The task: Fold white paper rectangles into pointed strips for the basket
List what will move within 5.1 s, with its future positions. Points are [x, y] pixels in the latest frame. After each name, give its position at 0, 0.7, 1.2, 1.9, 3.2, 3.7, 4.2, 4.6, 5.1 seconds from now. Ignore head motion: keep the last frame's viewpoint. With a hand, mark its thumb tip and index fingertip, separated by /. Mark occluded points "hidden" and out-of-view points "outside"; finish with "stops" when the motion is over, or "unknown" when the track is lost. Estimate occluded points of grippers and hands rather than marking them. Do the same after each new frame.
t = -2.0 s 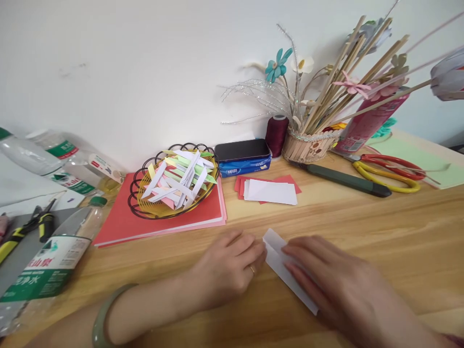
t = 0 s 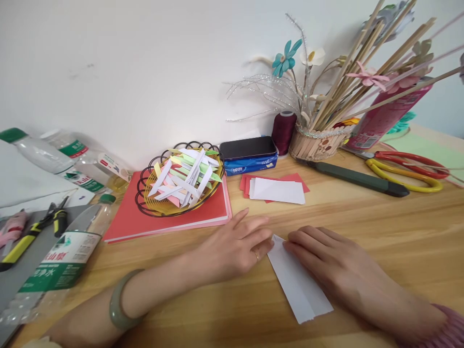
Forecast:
white paper rectangle: [298, 280] [296, 281] [295, 272] [281, 240] [275, 234] [275, 233] [278, 234] [281, 237] [279, 290]
left hand: [265, 249]/[272, 242] [262, 250]/[273, 244] [261, 249]/[273, 240] [269, 266]/[269, 263] [266, 260]/[266, 260] [270, 259]/[264, 259] [267, 268]/[264, 264] [264, 263]/[262, 262] [267, 265]/[267, 266]
right hand: [299, 257]/[288, 255] [326, 272]/[296, 261] [325, 292]/[304, 290] [284, 269]/[280, 267] [284, 245]/[288, 258] [285, 246]/[287, 257] [311, 281]/[279, 260] [325, 288]/[289, 263] [291, 299]/[275, 294]

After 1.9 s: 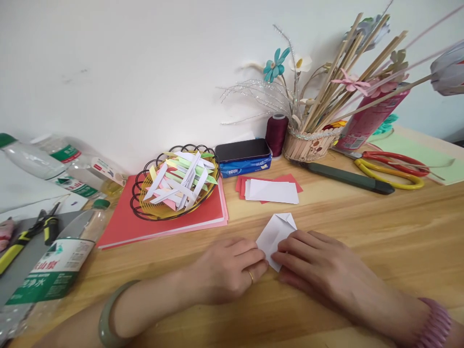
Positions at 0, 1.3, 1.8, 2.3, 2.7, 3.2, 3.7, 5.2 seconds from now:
white paper rectangle: [276, 239] [270, 233] [271, 233] [273, 233] [276, 236] [275, 288] [282, 285] [277, 286]
left hand: [265, 265]/[265, 262] [262, 260]/[262, 260] [266, 258]/[260, 259] [263, 268]/[260, 264] [260, 263]/[258, 262] [263, 265]/[263, 265] [261, 259]/[268, 254] [263, 266]/[269, 252]
right hand: [280, 268]/[275, 265] [279, 244]/[283, 256] [280, 245]/[282, 256] [305, 277]/[274, 259] [318, 284]/[284, 262] [286, 296]/[271, 292] [283, 250]/[281, 259] [285, 265]/[272, 262]

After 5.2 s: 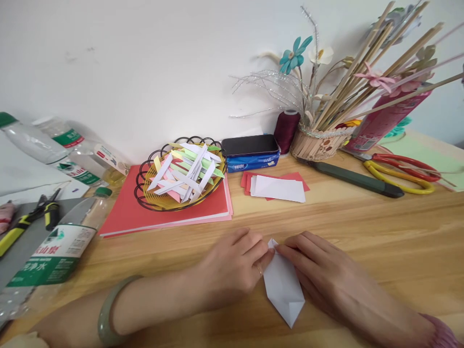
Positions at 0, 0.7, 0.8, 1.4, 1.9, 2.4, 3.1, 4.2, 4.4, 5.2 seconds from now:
white paper rectangle: [283, 283] [285, 286] [285, 284] [286, 286] [286, 287] [285, 286] [287, 275] [279, 243] [279, 246] [278, 241]
left hand: [268, 262]/[274, 249] [267, 262]/[274, 253] [267, 262]/[273, 255] [269, 248]/[264, 256] [271, 254]/[267, 258] [271, 256]/[269, 254] [272, 268]/[279, 266] [258, 246]/[261, 258] [264, 254]/[264, 258] [263, 245]/[266, 252]
right hand: [292, 263]/[277, 259] [293, 262]/[276, 258] [295, 264]/[277, 257] [302, 265]/[278, 254] [300, 263]/[281, 259] [294, 259]/[274, 253] [329, 289]/[306, 281] [308, 261]/[295, 256] [305, 254]/[299, 263] [299, 243]/[303, 255]

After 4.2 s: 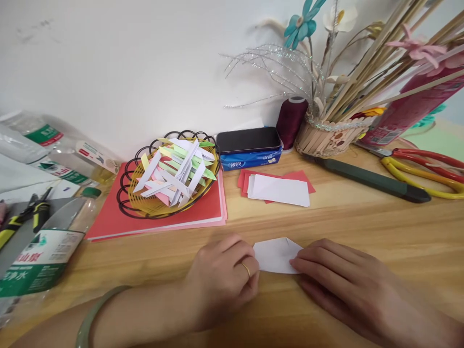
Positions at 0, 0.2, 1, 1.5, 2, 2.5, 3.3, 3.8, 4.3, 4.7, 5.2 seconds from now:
white paper rectangle: [276, 256] [276, 259] [276, 253] [275, 252] [275, 252] [275, 253] [276, 257] [275, 257] [275, 260] [273, 280] [275, 275]
left hand: [252, 260]/[255, 273] [259, 268]/[258, 273] [258, 258]/[261, 266] [255, 255]/[257, 264] [255, 251]/[255, 263] [252, 251]/[255, 262] [248, 289]/[260, 280] [251, 295]/[256, 287] [249, 280]/[257, 266] [267, 265]/[278, 251] [265, 291]/[258, 276]
right hand: [310, 281]/[294, 272] [305, 272]/[298, 279] [300, 255]/[304, 270] [298, 250]/[303, 265] [300, 252]/[303, 265] [301, 249]/[300, 261] [341, 308]/[296, 277] [331, 312]/[285, 274] [355, 323]/[305, 281] outside/[265, 311] [321, 299]/[284, 270]

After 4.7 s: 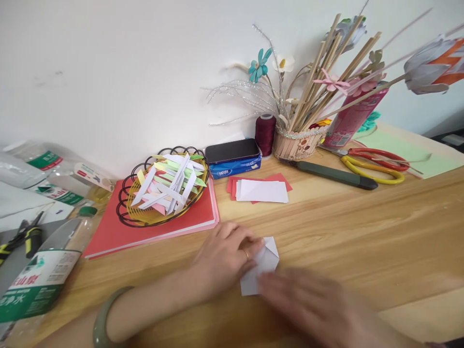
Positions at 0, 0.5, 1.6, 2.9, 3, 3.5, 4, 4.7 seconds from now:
white paper rectangle: [260, 266] [262, 261] [260, 248] [261, 244] [260, 244] [259, 245] stops
left hand: [256, 256]/[264, 242] [254, 275]/[248, 265] [246, 252]/[249, 260] [235, 251]/[252, 250] [233, 253]/[253, 252] [235, 258]/[249, 254] [240, 265]/[251, 253] [243, 274]/[256, 266]
right hand: [291, 312]/[255, 290] [296, 272]/[269, 256] [279, 246]/[279, 254] [270, 286]/[252, 255] [266, 286]/[250, 255] [272, 284]/[251, 259] [276, 283]/[263, 247] [286, 275]/[264, 247]

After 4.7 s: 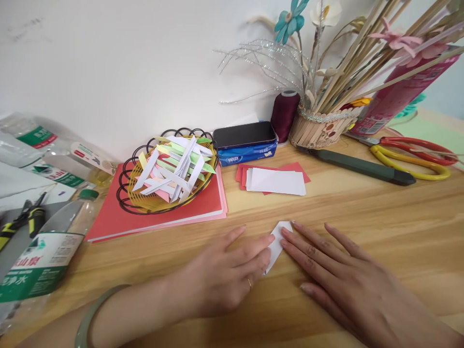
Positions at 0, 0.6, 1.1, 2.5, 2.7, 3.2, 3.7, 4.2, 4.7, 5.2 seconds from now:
white paper rectangle: [275, 245] [272, 246] [272, 244] [269, 256] [268, 255] [279, 250] [277, 259] [270, 276] [302, 328] [301, 331]
left hand: [256, 272]/[268, 263] [257, 288]/[270, 265] [260, 284]/[272, 272] [256, 251]/[251, 261] [252, 251]/[247, 254] [261, 262]/[269, 250] [260, 260]/[257, 264] [257, 275]/[258, 281] [269, 304]/[265, 325] outside/[286, 321]
right hand: [303, 276]/[279, 244] [290, 297]/[270, 249] [294, 302]/[271, 249] [278, 245]/[286, 253] [278, 241]/[286, 247] [291, 231]/[298, 239] [290, 249]/[283, 242] [289, 278]/[280, 296] unknown

